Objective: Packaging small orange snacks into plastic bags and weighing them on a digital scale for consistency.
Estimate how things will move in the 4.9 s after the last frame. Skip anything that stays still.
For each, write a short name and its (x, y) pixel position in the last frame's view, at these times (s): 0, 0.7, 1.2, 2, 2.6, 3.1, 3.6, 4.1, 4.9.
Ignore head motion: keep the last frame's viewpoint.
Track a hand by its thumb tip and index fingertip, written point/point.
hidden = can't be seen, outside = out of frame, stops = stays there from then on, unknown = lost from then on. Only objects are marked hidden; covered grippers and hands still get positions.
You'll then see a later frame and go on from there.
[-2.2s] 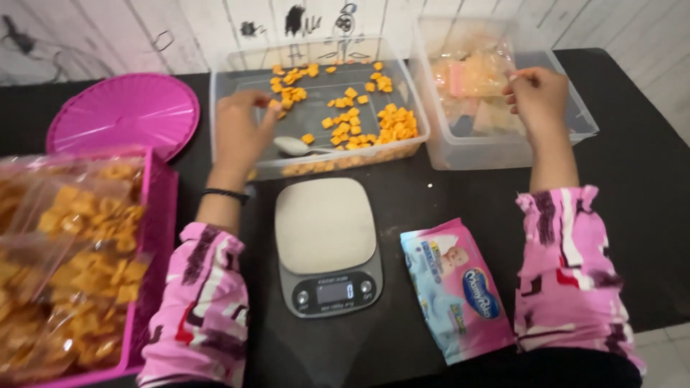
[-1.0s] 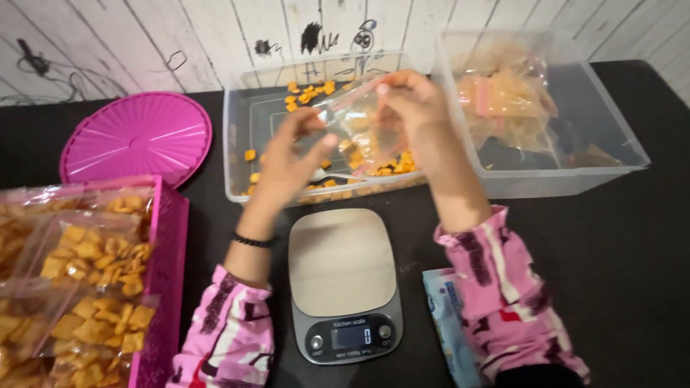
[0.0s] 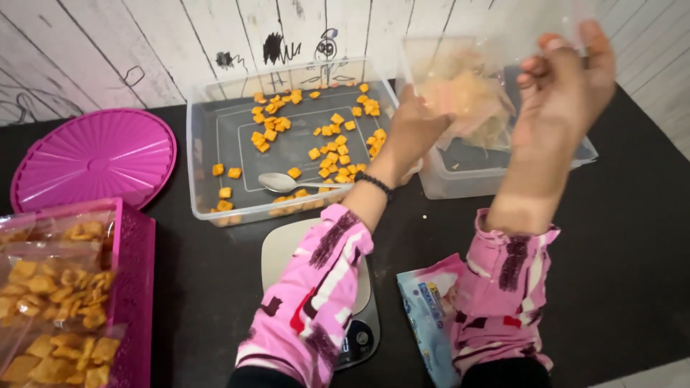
metal spoon: (300, 184) (300, 184) (300, 184) (300, 184) (300, 184) (300, 184) (300, 184) (300, 184) (319, 133)
small clear zip bag: (534, 27) (284, 116) (287, 135) (303, 154) (287, 143) (295, 153) (286, 150) (254, 144) (206, 136)
left hand: (454, 115)/(425, 98) (282, 138)/(255, 107) (289, 140)/(269, 126) (291, 157)/(289, 155) (267, 139)/(269, 151) (310, 189)/(278, 105) (305, 180)/(281, 125) (285, 158)/(248, 128) (222, 137)/(202, 119)
right hand: (551, 45)/(585, 25) (311, 126)/(310, 123) (310, 137)/(316, 131) (311, 143)/(316, 141) (316, 141)/(321, 136) (310, 155)/(314, 147) (291, 167)/(292, 158) (302, 142)/(304, 132) (347, 127)/(349, 128)

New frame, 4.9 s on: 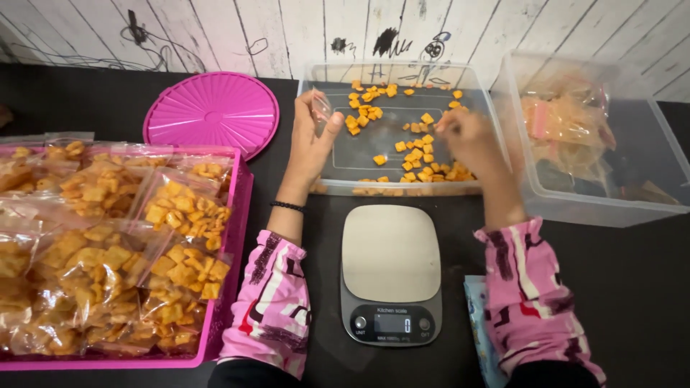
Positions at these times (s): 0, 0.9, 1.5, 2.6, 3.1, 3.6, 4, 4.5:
metal spoon: (415, 128) (366, 115) (339, 107) (412, 121) (394, 125) (382, 101) (417, 106) (383, 146)
small clear zip bag: (322, 111) (316, 111) (307, 108) (335, 120) (346, 133) (334, 122) (325, 118) (326, 119)
left hand: (338, 114)/(320, 95) (340, 117)/(318, 92) (329, 113)/(306, 88) (356, 141)/(329, 96) (364, 154)/(348, 115) (359, 139)/(332, 107) (348, 125)/(320, 99) (349, 127)/(320, 97)
right hand: (438, 128)/(439, 130) (406, 114)/(397, 110) (371, 117)/(364, 112) (458, 123)/(448, 117) (429, 124)/(421, 121) (411, 118)/(404, 110) (445, 115)/(439, 111) (411, 148)/(399, 141)

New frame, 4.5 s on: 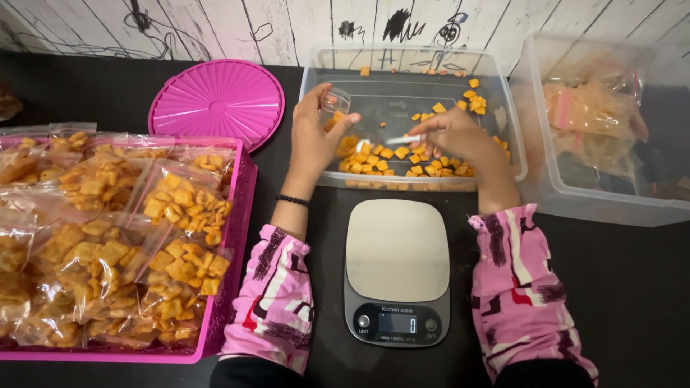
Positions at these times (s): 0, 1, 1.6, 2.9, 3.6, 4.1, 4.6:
metal spoon: (395, 141) (420, 100) (410, 88) (440, 84) (422, 115) (416, 133) (416, 90)
small clear zip bag: (335, 110) (349, 122) (347, 116) (342, 113) (339, 112) (339, 111) (347, 119)
left hand: (359, 118)/(329, 86) (373, 136)/(352, 95) (367, 127)/(342, 92) (364, 122)/(339, 92) (362, 117)/(332, 91) (362, 120)/(332, 90) (371, 132)/(349, 100)
right hand: (425, 140)/(412, 133) (457, 90)/(445, 91) (453, 86)/(436, 84) (500, 60)/(477, 71) (465, 100)/(451, 103) (452, 103)/(443, 114) (457, 69)/(440, 79)

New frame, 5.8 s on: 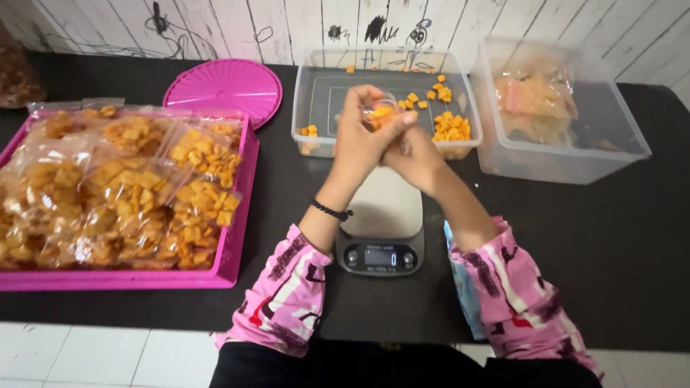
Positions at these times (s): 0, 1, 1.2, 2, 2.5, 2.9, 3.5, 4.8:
small clear zip bag: (381, 119) (384, 205) (387, 196) (377, 199) (376, 203) (376, 203) (376, 203) (397, 191)
left hand: (414, 118)/(382, 94) (384, 180)/(379, 183) (398, 207)/(383, 176) (369, 180)/(369, 176) (340, 168)/(331, 155) (300, 178)/(297, 174) (307, 182)/(302, 173) (397, 176)/(394, 159)
right hand: (369, 150)/(370, 119) (396, 188)/(389, 190) (406, 180)/(396, 183) (385, 179)/(385, 174) (386, 176)/(389, 161) (454, 181)/(452, 180) (451, 187)/(449, 182) (411, 157)/(407, 152)

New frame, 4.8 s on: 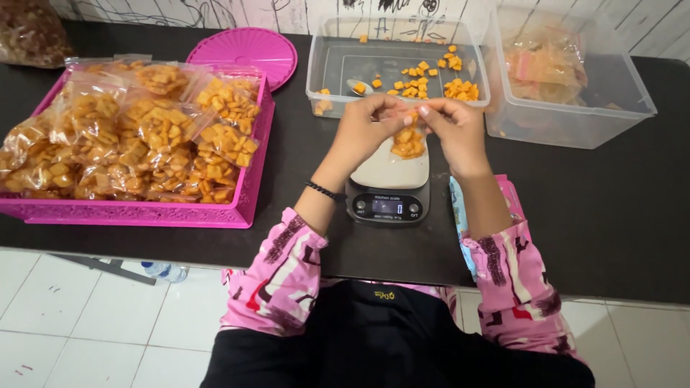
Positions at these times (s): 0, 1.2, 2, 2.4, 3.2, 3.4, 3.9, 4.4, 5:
small clear zip bag: (409, 134) (286, 94) (73, 114) (47, 93) hidden hidden hidden hidden hidden
small clear zip bag: hidden hidden hidden hidden hidden hidden hidden (520, 28) (392, 48)
left hand: (410, 122)/(407, 107) (263, 84)/(266, 85) (72, 106)/(74, 109) (40, 75)/(49, 81) (366, 54)/(352, 37) (340, 80)/(321, 61) (335, 89)/(333, 81) (358, 80)/(352, 66) (369, 37)/(366, 25)
right hand: (423, 106)/(420, 102) (421, 92)/(419, 88) (397, 99)/(394, 100) (401, 95)/(399, 96) (559, 65)/(557, 53) (608, 69)/(609, 67) (551, 92)/(568, 85) (542, 18)/(543, 7) (416, 37)/(424, 31)

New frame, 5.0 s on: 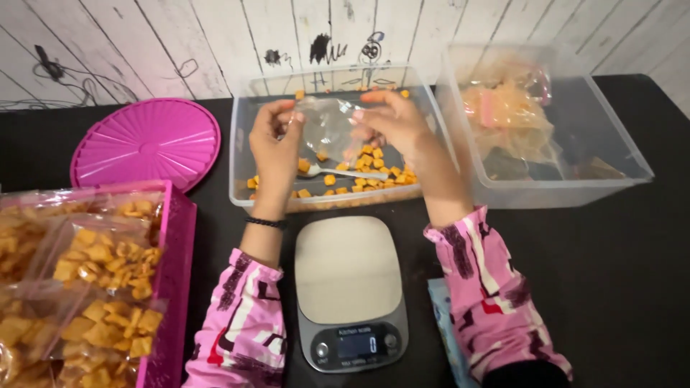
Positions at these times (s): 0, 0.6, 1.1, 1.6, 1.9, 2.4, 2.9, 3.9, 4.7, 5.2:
metal spoon: (336, 171) (336, 171) (336, 171) (336, 171) (336, 171) (340, 173) (340, 154) (353, 185) (331, 139) (355, 137)
small clear zip bag: (329, 127) (334, 129) (353, 124) (349, 131) (339, 121) (307, 120) (282, 124) (277, 125) (303, 144) (236, 118)
left hand: (299, 118)/(292, 105) (301, 133)/(305, 111) (326, 124)/(322, 105) (340, 138)/(340, 137) (356, 151)/(331, 102) (345, 142)/(295, 100) (313, 139)/(262, 98) (303, 134)/(261, 102) (321, 164)/(299, 129) (252, 109)/(232, 103)
right hand: (356, 116)/(365, 99) (358, 124)/(359, 125) (366, 120)/(372, 122) (351, 133)/(360, 133) (361, 130)/(355, 122) (359, 163)/(353, 153) (370, 160)/(360, 156) (385, 169)/(372, 179) (359, 140)/(348, 133) (394, 131)/(380, 128)

